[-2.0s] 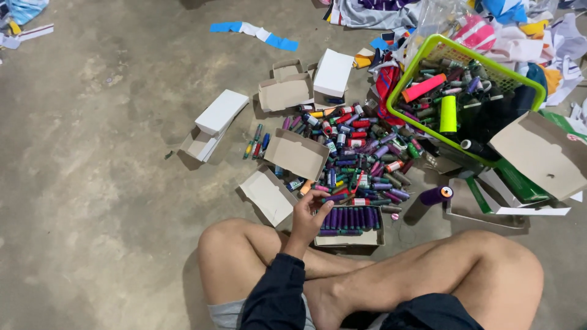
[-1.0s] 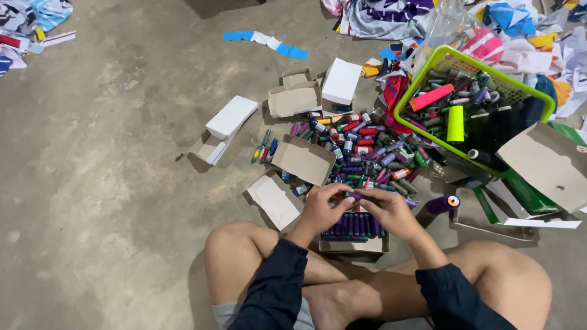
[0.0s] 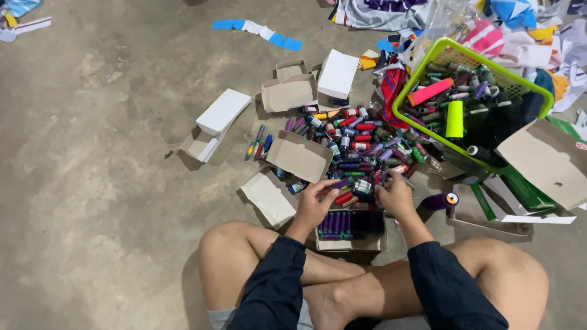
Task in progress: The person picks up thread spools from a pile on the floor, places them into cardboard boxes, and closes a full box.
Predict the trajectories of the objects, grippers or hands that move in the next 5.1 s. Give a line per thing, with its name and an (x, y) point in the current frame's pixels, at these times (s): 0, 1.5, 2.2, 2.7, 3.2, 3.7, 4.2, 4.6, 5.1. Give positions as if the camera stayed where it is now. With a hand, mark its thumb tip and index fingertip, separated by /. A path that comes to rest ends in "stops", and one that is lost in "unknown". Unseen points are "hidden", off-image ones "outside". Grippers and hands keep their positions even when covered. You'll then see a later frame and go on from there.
cardboard box of purple spools: (350, 230) (350, 230) (351, 228) (353, 221) (362, 212) (357, 224) (357, 199) (354, 182) (353, 184)
green and white Yamalon box lid: (299, 156) (299, 156) (299, 156) (299, 156) (299, 156) (299, 156) (299, 156) (299, 156) (295, 143)
left hand: (336, 191)/(338, 182) (345, 218)/(341, 211) (318, 226)/(313, 221) (318, 210)/(317, 199) (313, 221)/(313, 209) (323, 219)/(320, 210) (322, 197)/(321, 187) (310, 180)/(313, 176) (297, 177)/(293, 167)
right hand: (374, 188)/(385, 172) (392, 190)/(410, 162) (386, 224)/(385, 222) (393, 220)/(388, 207) (406, 217)/(400, 202) (395, 222)/(389, 208) (392, 194)/(390, 185) (388, 188)/(387, 177) (384, 190)/(386, 179)

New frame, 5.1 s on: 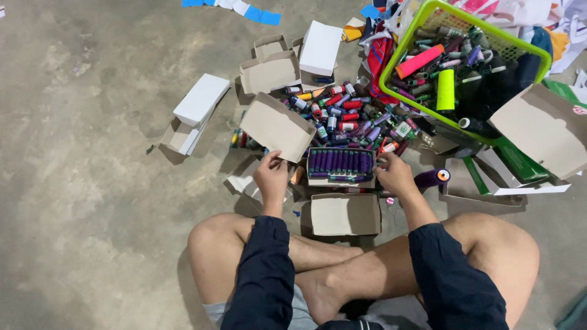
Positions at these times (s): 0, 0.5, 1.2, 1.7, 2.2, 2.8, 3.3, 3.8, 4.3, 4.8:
cardboard box of purple spools: (341, 167) (345, 163) (356, 155) (356, 155) (356, 155) (356, 155) hidden hidden hidden hidden
green and white Yamalon box lid: (277, 127) (343, 165) (331, 181) (351, 166) (343, 169) (347, 170) (347, 169) (341, 174) stops
left hand: (284, 163)/(279, 152) (303, 177)/(321, 186) (310, 157)/(303, 151) (309, 165)/(309, 154) (313, 182)/(307, 169) (318, 186)/(308, 172) (317, 184)/(307, 161) (314, 185)/(305, 158) (316, 173)/(306, 159) (319, 172)/(306, 161)
right hand: (375, 169)/(378, 157) (353, 172)/(351, 158) (341, 194)/(345, 162) (370, 164)/(380, 147) (367, 177)/(368, 158) (371, 175)/(378, 160) (368, 175)/(375, 162) (365, 175)/(369, 154) (362, 176)/(365, 153) (361, 170)/(366, 149)

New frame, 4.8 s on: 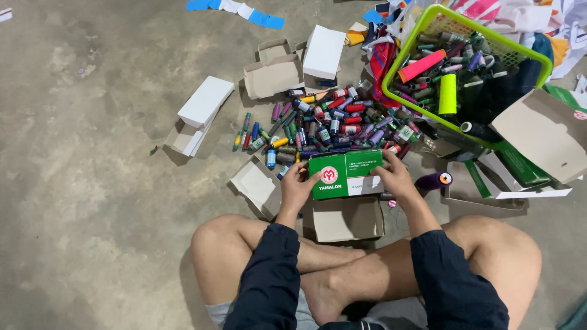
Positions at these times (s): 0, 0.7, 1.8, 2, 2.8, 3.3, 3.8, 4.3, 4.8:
green and white Yamalon box lid: (346, 174) (347, 176) (351, 172) (354, 173) (348, 176) (340, 187) (334, 202) stops
left hand: (323, 175)/(310, 164) (322, 177)/(313, 159) (309, 166)/(310, 152) (313, 171)/(315, 151) (318, 176)/(315, 162) (324, 192)/(327, 172) (342, 186)/(343, 170) (346, 188)/(339, 177) (343, 188)/(335, 165)
right hand: (365, 173)/(370, 152) (374, 175)/(377, 149) (375, 169)/(379, 146) (377, 166)/(379, 146) (371, 166)/(378, 147) (361, 176)/(365, 154) (346, 188)/(346, 165) stops

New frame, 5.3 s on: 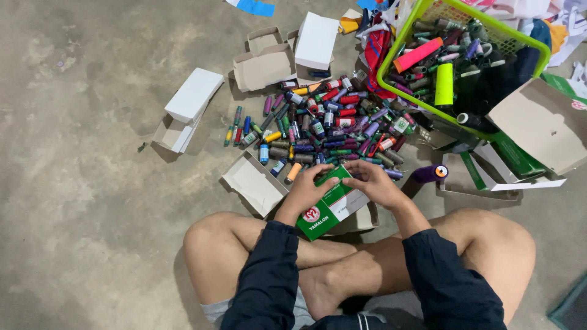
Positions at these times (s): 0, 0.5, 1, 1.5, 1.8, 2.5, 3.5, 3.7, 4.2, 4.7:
green and white Yamalon box lid: (329, 202) (337, 163) (330, 157) (337, 146) (339, 147) (338, 148) (340, 149) (340, 149) (335, 157) (344, 145)
left hand: (336, 180)/(334, 166) (300, 155)/(306, 163) (293, 150)/(298, 157) (301, 153)/(304, 149) (301, 154)/(306, 152) (303, 154)/(307, 151) (304, 155)/(305, 154) (304, 156)/(307, 153) (284, 151)/(294, 149) (316, 170)/(313, 155)
right hand: (342, 182)/(341, 166) (366, 153)/(371, 143) (352, 165)/(356, 154) (366, 151)/(365, 144) (370, 148)/(367, 145) (371, 146)/(365, 148) (369, 148)/(365, 145) (372, 146)/(367, 145) (373, 147)/(365, 149) (374, 148)/(375, 135)

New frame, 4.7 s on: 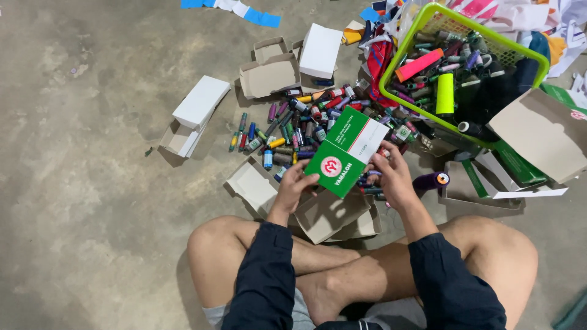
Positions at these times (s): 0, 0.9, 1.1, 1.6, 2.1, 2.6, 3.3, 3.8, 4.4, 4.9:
green and white Yamalon box lid: (346, 151) (215, 165) (182, 178) (184, 209) stops
empty white-sided cardboard tray: (331, 215) (331, 215) (331, 215) (331, 215) (331, 215) (331, 215) (331, 215) (342, 215) (362, 167) (365, 156)
empty brown cardboard tray: (362, 225) (362, 225) (362, 225) (362, 225) (362, 225) (362, 225) (362, 225) (362, 225) (362, 225) (348, 224)
left hand: (319, 176)/(316, 161) (208, 195)/(199, 185) (172, 205)/(172, 198) (182, 227)/(178, 224) (188, 227)/(182, 226) (204, 209)/(200, 192) (309, 215)/(307, 191) (325, 197)/(337, 191) (318, 196)/(307, 188) (323, 208)/(321, 199)
right hand: (376, 155)/(377, 142) (327, 174)/(323, 162) (277, 187)/(273, 177) (193, 213)/(194, 205) (193, 213)/(200, 202) (215, 237)/(208, 226) (373, 203)/(368, 187) (367, 208)/(367, 187) (395, 177)/(395, 170) (393, 170)/(397, 154)

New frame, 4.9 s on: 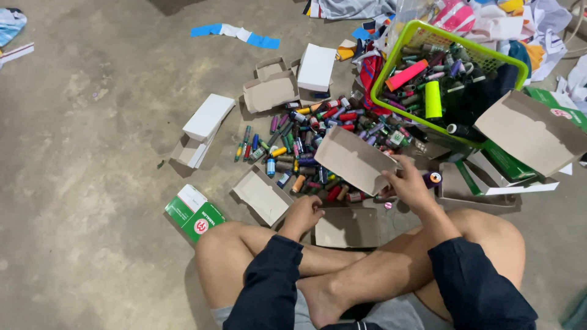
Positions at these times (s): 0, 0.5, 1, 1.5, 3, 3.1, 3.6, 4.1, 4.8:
empty white-sided cardboard tray: (357, 160) (344, 176) (342, 188) (383, 187) (462, 201) (460, 200) (337, 203) (336, 207) (339, 226)
left hand: (322, 213)/(320, 205) (314, 205)/(311, 208) (294, 181)/(298, 180) (354, 189)/(348, 182) (434, 204)/(422, 197) (434, 206)/(425, 204) (310, 196)/(312, 191) (310, 208)/(309, 194) (310, 219)/(307, 213)
right hand: (384, 172)/(387, 158) (379, 178)/(375, 165) (377, 184)/(371, 170) (429, 200)/(445, 174) (475, 248)/(508, 224) (491, 232)/(500, 214) (416, 243)/(421, 229) (372, 212)/(373, 203) (365, 220)/(382, 210)

